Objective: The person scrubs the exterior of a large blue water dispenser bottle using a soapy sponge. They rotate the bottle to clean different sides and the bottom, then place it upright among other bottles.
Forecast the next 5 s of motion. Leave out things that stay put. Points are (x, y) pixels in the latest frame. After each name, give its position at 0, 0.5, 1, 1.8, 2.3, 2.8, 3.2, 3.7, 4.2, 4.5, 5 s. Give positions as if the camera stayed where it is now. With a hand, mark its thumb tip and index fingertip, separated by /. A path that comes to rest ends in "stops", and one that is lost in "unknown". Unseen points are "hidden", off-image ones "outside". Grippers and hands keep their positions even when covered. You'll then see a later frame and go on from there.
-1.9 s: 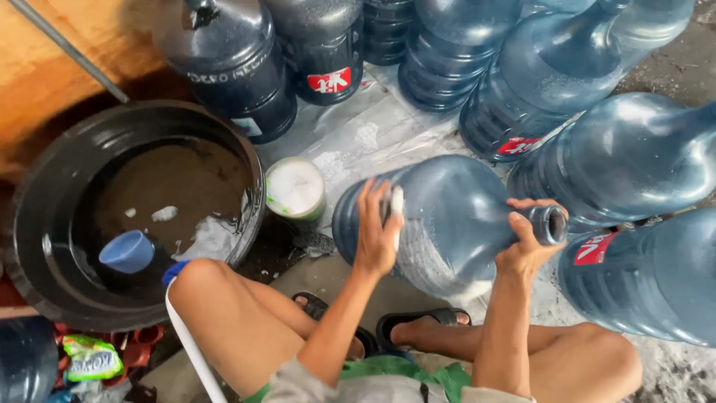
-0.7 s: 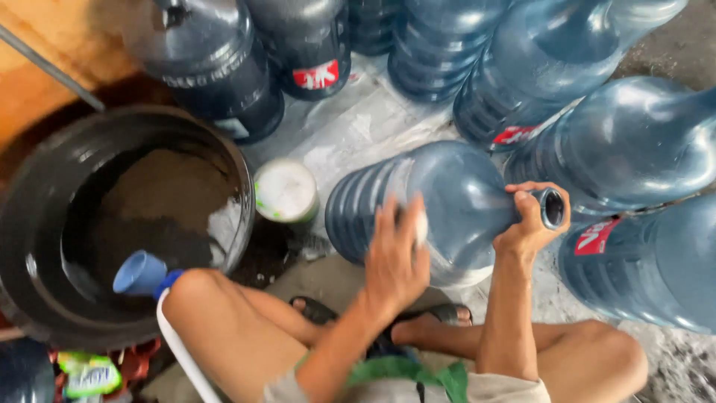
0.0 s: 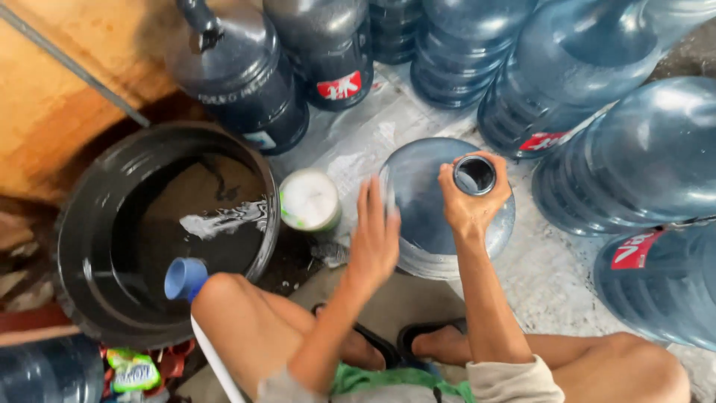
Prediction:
large blue water bottle: (443, 208) (428, 202) (429, 212) (439, 211) (434, 208) (437, 198) (438, 197) (439, 196) (439, 201) (439, 198) (443, 197)
soapy black and white sponge: (386, 197) (408, 238) (404, 226) (416, 252) (503, 204) (487, 231) (491, 192) (492, 185) (498, 175) (501, 181) (508, 229)
left hand: (392, 213)/(377, 177) (419, 254)/(412, 216) (399, 245)/(406, 229) (459, 182)/(442, 133) (472, 178)/(457, 152) (472, 170)/(447, 146) (470, 172)/(443, 145) (471, 170)/(445, 145) (475, 174)/(450, 148) (473, 174)/(447, 146) (471, 169)/(442, 142)
right hand: (446, 166)/(468, 158) (416, 165)/(433, 150) (428, 204)/(470, 161) (391, 273)/(425, 225) (479, 209)/(522, 187) (464, 244)/(506, 210) (467, 205)/(500, 172) (467, 194)/(486, 163) (476, 182)/(495, 158) (473, 191)/(500, 161) (520, 219)/(524, 208)

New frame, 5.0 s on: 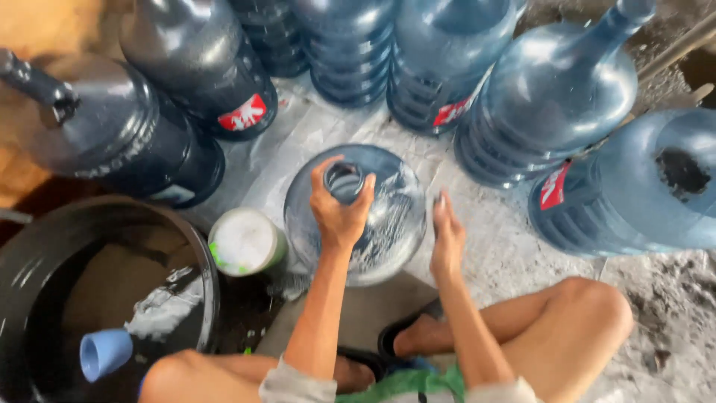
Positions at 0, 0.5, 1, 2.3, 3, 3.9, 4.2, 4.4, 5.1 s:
large blue water bottle: (356, 214) (357, 219) (362, 225) (364, 219) (362, 220) (362, 227) (357, 229) (357, 227) (351, 233)
soapy black and white sponge: (435, 217) (432, 228) (421, 240) (436, 231) (421, 225) (415, 166) (416, 173) (420, 175) (406, 231)
left hand: (376, 177)/(340, 159) (382, 181)/(342, 162) (372, 189)/(354, 172) (370, 188)/(356, 178) (374, 198)/(359, 186) (374, 199)/(352, 181) (376, 203)/(351, 183) (375, 198)/(349, 179) (377, 199)/(330, 180)
right hand: (441, 206)/(444, 192) (440, 220)/(443, 213) (405, 256)/(436, 223) (439, 230)/(440, 216) (405, 243)/(429, 202) (396, 172)/(402, 152) (400, 182)/(408, 159) (402, 188)/(412, 163) (390, 268)/(392, 220)

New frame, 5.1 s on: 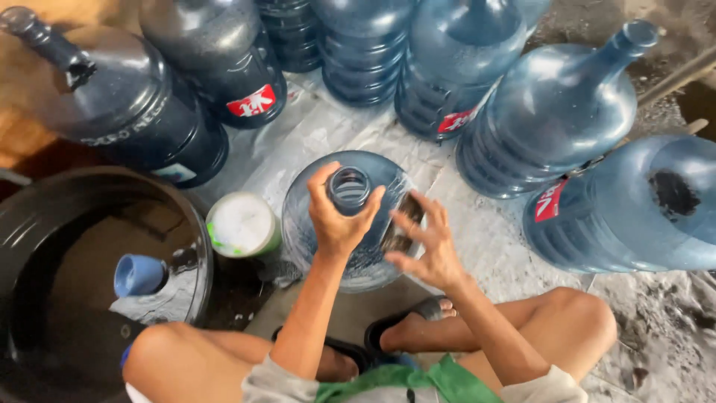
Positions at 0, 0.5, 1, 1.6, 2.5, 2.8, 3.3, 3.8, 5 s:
large blue water bottle: (350, 219) (358, 226) (357, 223) (357, 224) (359, 221) (358, 217) (360, 219) (359, 218) (331, 224)
soapy black and white sponge: (403, 225) (415, 180) (401, 161) (379, 155) (366, 149) (432, 195) (389, 149) (435, 205) (337, 257)
left hand: (378, 189)/(334, 166) (376, 196)/(356, 173) (378, 199)/(359, 176) (377, 199)/(356, 176) (375, 195)/(354, 175) (379, 195)/(357, 176) (377, 193)/(355, 176) (381, 194)/(357, 172) (346, 286)/(338, 260)
right hand: (384, 259)/(390, 212) (391, 194)/(398, 167) (379, 180)/(386, 154) (364, 177)/(363, 148) (357, 141)/(359, 133) (436, 179)/(427, 178) (376, 138)/(377, 138) (433, 196)/(435, 189) (359, 318)/(366, 225)

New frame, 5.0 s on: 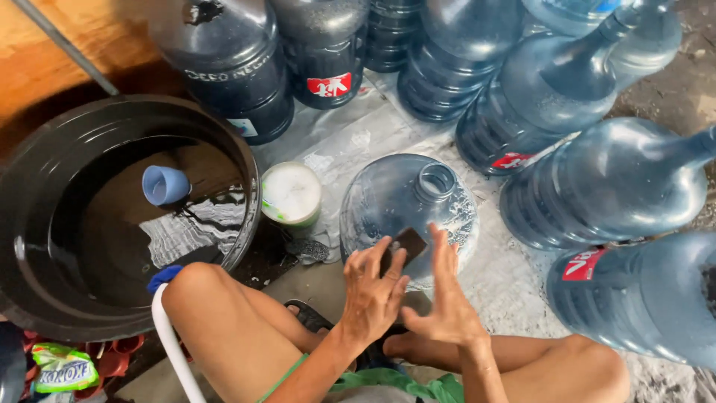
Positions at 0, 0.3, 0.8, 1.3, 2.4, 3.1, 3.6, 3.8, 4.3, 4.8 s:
large blue water bottle: (407, 217) (406, 222) (438, 241) (444, 237) (448, 249) (447, 247) (447, 252) (444, 253) (446, 258) (439, 259)
soapy black and white sponge: (403, 250) (361, 233) (290, 202) (425, 237) (451, 221) (426, 259) (431, 201) (466, 271) (419, 190) (421, 171)
left hand: (405, 278)/(403, 253) (365, 254)/(352, 227) (301, 212)/(295, 205) (420, 255)/(424, 230) (434, 235)/(440, 210) (434, 273)/(418, 229) (437, 205)/(428, 177) (471, 278)/(472, 243) (428, 195)/(416, 172) (431, 179)/(426, 158)
right hand: (408, 312)/(444, 228) (409, 179)/(446, 154) (564, 228)/(568, 215) (556, 215)/(571, 216) (558, 238)/(565, 226) (531, 195)/(548, 189) (521, 187)/(530, 190) (525, 189)/(534, 187) (529, 200)/(537, 193) (507, 197)/(519, 189)

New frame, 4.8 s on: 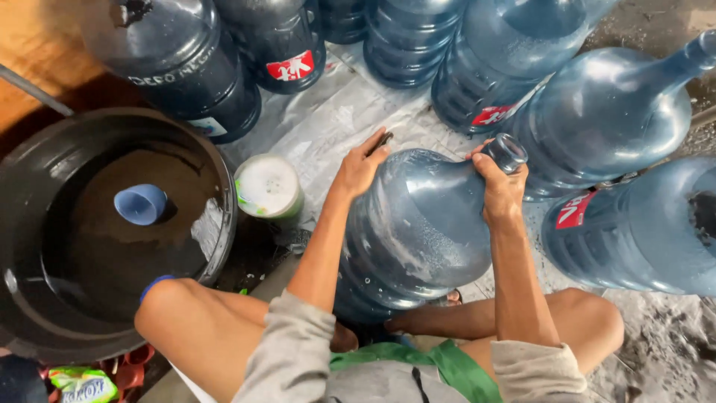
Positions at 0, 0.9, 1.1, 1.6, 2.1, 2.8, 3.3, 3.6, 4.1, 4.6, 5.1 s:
large blue water bottle: (414, 229) (409, 228) (407, 227) (408, 230) (408, 222) (398, 211) (407, 224) (394, 202) (412, 206) (412, 211) (420, 211)
soapy black and white sponge: (379, 143) (408, 161) (425, 214) (389, 172) (456, 252) (407, 251) (370, 171) (393, 247) (372, 179) (380, 202) (339, 192)
left hand: (390, 150)/(384, 129) (415, 171)/(424, 142) (438, 229)/(455, 196) (399, 182)/(400, 161) (453, 267)/(468, 245) (414, 266)/(412, 243) (372, 184)/(361, 159) (403, 263)/(398, 242) (376, 193)/(361, 169) (394, 220)/(384, 193) (347, 192)/(335, 178)
right hand: (473, 155)/(484, 145) (455, 153)/(473, 141) (455, 153)/(470, 143) (445, 153)/(463, 141) (472, 142)/(486, 141) (487, 144)/(504, 129) (482, 158)/(498, 145) (469, 152)/(478, 132) (491, 140)/(498, 131) (494, 145)/(498, 132) (494, 146)/(509, 127)

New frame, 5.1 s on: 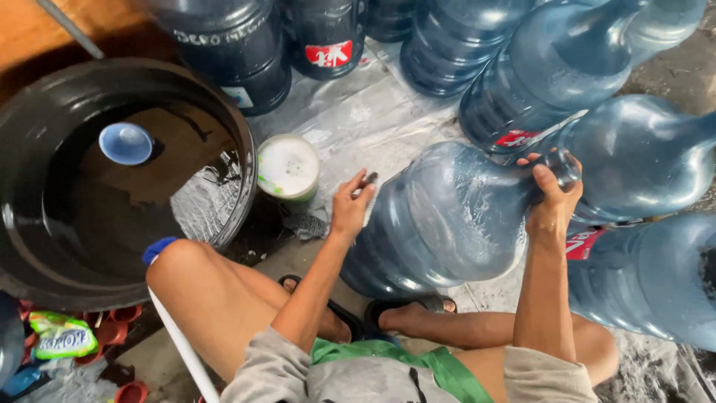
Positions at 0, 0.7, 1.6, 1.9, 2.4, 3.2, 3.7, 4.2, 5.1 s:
large blue water bottle: (447, 218) (437, 215) (441, 211) (442, 210) (438, 198) (442, 231) (442, 209) (431, 193) (429, 204)
soapy black and white sponge: (365, 186) (380, 170) (393, 192) (415, 227) (429, 243) (388, 187) (385, 193) (379, 197) (407, 197)
left hand: (373, 187)/(363, 171) (386, 174)/(377, 156) (398, 195)/(382, 167) (422, 238)/(410, 193) (441, 258)/(420, 222) (387, 178)/(391, 169) (391, 199)/(379, 174) (380, 199)/(367, 167) (415, 203)/(402, 175)
right hand: (536, 168)/(552, 153) (524, 162)/(532, 154) (533, 162)/(548, 157) (544, 159)/(552, 158) (541, 149)/(563, 158) (549, 188)/(550, 174) (553, 171)/(561, 171) (530, 175)/(533, 174) (556, 191)/(553, 190)

